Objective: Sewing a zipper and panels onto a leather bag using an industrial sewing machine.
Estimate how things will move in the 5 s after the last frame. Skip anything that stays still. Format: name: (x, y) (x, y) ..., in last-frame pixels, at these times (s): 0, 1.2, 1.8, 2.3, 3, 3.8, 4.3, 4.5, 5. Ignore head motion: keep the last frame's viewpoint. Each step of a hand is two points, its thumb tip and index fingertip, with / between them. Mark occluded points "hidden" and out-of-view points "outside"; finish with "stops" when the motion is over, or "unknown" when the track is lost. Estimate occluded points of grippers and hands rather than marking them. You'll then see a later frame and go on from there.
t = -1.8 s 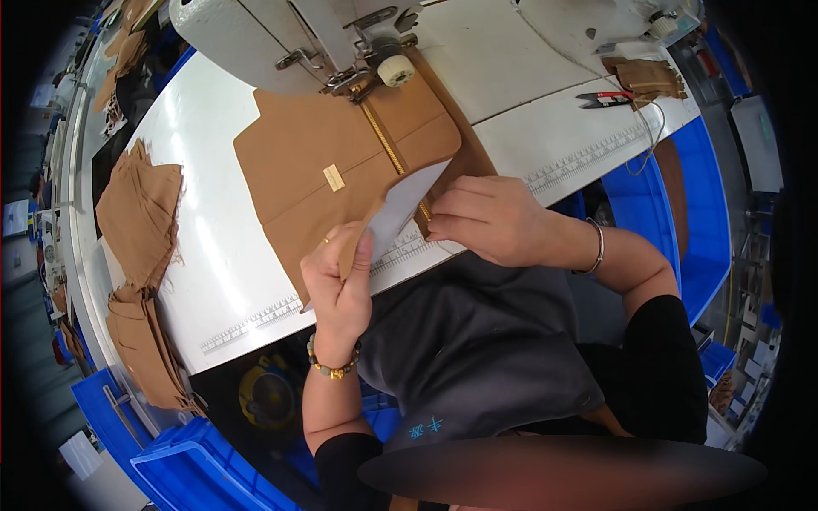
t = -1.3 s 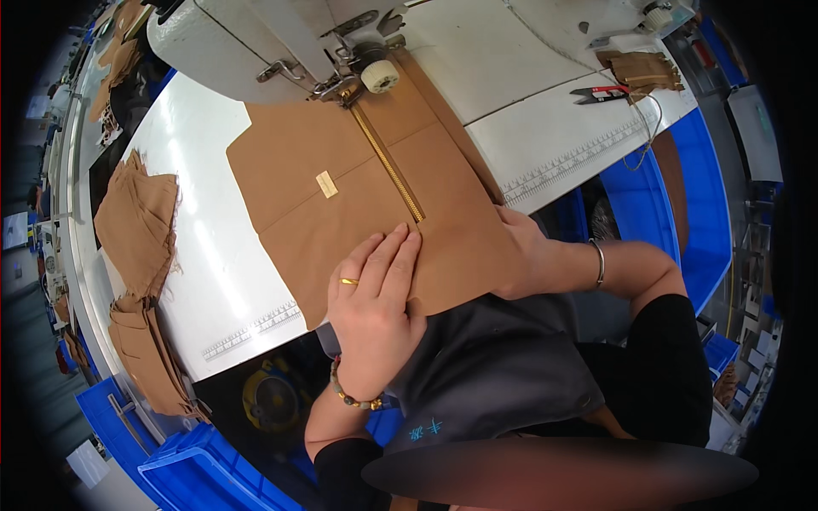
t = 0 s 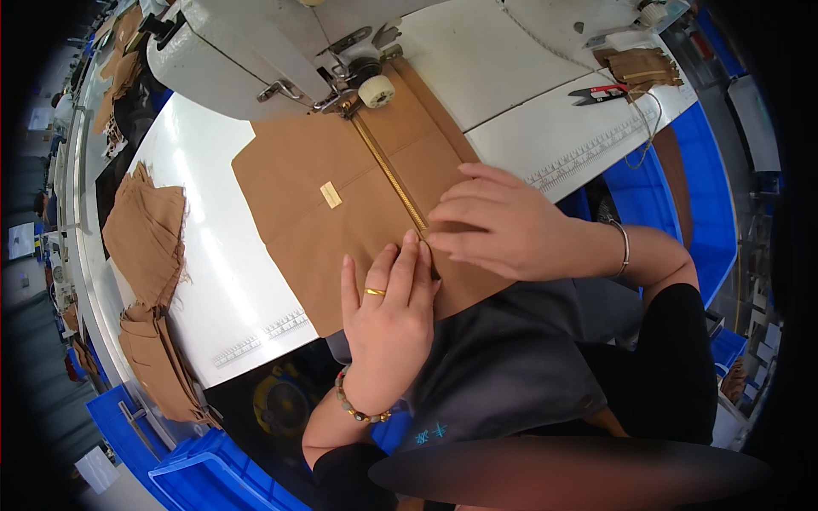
brown leather bag panel with gold zipper: (376, 181) (369, 178) (371, 183) (359, 155) (353, 148) (352, 138) (366, 138) stops
left hand: (433, 285)/(421, 245) (429, 258)/(374, 180) (430, 257)/(378, 176) (401, 213)/(353, 140) (392, 208)/(376, 170) (374, 170)/(356, 137) (382, 172)/(358, 135) (385, 175)/(361, 136) (379, 168)/(354, 130)
right hand: (466, 247)/(446, 234) (429, 232)/(380, 169) (442, 239)/(403, 179) (416, 199)/(392, 149) (419, 206)/(408, 170) (394, 167)/(379, 130) (394, 106)/(371, 113) (392, 159)/(374, 134) (395, 164)/(374, 132)

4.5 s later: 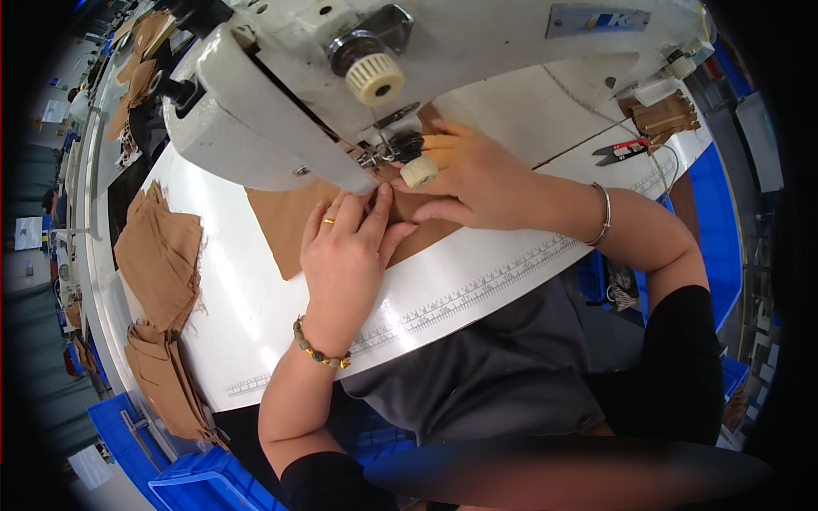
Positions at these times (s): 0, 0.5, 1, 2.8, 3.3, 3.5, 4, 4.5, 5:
brown leather bag panel with gold zipper: (390, 187) (389, 185) (392, 187) (453, 130) (453, 123) (453, 121) (492, 119) (481, 155) (462, 134)
left hand: (408, 226)/(386, 186) (403, 219)/(380, 178) (407, 220)/(382, 182) (385, 223)/(387, 201) (391, 222)/(386, 200) (388, 218)/(391, 191) (435, 174)/(449, 129) (388, 227)/(412, 181) (364, 235)/(376, 198)

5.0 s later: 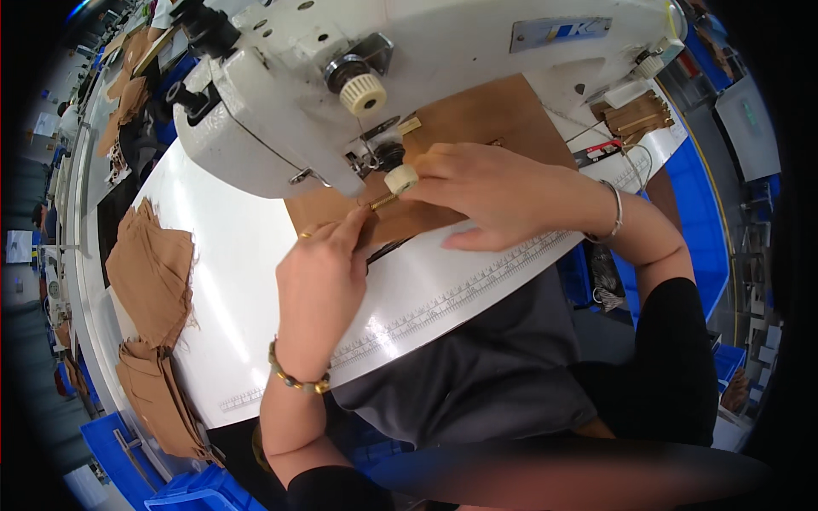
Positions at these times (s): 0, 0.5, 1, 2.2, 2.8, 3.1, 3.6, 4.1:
brown leather bag panel with gold zipper: (441, 147) (439, 151) (434, 158) (429, 161) (422, 157) (420, 158) (410, 160) (409, 165)
left hand: (351, 246)/(362, 211) (353, 234)/(355, 216) (337, 236)/(328, 203) (377, 245)/(363, 209) (383, 231)/(369, 190) (386, 227)/(370, 187) (388, 221)/(372, 185) (388, 220)/(371, 186)
right hand: (441, 232)/(423, 199) (421, 224)/(412, 202) (414, 220)/(401, 195) (428, 247)/(395, 198) (440, 217)/(402, 172) unknown

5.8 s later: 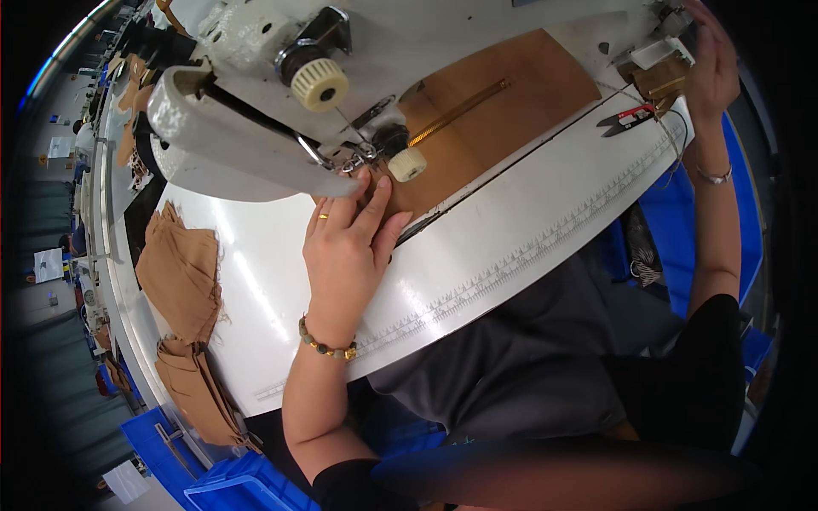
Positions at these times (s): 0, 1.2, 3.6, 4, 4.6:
brown leather bag panel with gold zipper: (447, 115) (445, 102) (446, 99) (464, 198) (447, 231)
left hand: (402, 214)/(386, 179) (395, 207)/(375, 183) (461, 164)/(444, 134) (465, 237)/(447, 209) (396, 231)/(364, 189)
right hand: (680, 46)/(661, 22) (426, 175)/(418, 162) unknown

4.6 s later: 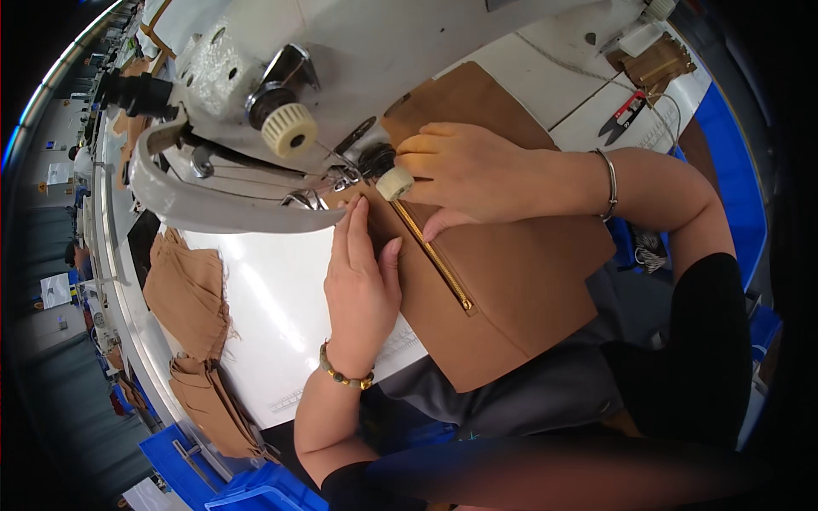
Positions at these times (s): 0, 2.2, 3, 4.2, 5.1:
brown leather bag panel with gold zipper: (445, 236) (446, 234) (446, 221) (445, 221) (454, 202)
left hand: (395, 240)/(359, 201) (429, 256)/(383, 199) (414, 250)/(367, 203) (457, 322)/(453, 313) (480, 314)/(471, 308)
right hand: (428, 237)/(409, 194) (449, 248)/(407, 185) (458, 259)/(410, 196) (531, 317)/(485, 307) (583, 191)/(564, 166)

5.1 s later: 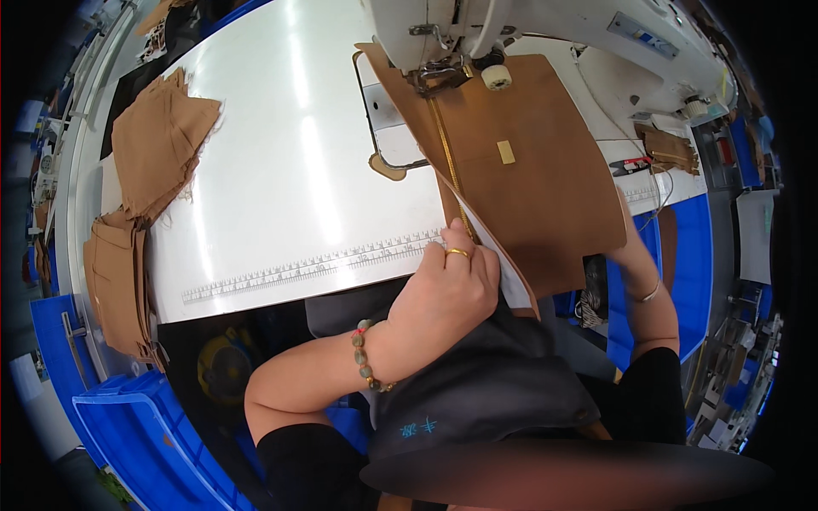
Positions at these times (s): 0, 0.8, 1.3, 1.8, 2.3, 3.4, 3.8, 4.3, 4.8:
brown leather bag panel with gold zipper: (473, 160) (467, 165) (460, 160) (460, 162) (460, 155) (452, 111) (457, 110) (460, 108) (459, 94)
left hand: (461, 262)/(456, 252) (449, 303)/(469, 279) (370, 232)/(376, 203) (443, 254)/(429, 183) (454, 258)/(438, 176) (432, 181)/(412, 112) (424, 198)/(416, 149) (434, 212)/(429, 157) (430, 170)/(424, 121)
right hand: (576, 207)/(566, 184) (541, 223)/(539, 196) (467, 286)/(458, 246) (471, 248)/(463, 181) (478, 262)/(458, 185) (448, 183)/(440, 122) (451, 193)/(451, 159) (451, 192)/(451, 163) (444, 160)/(445, 141)

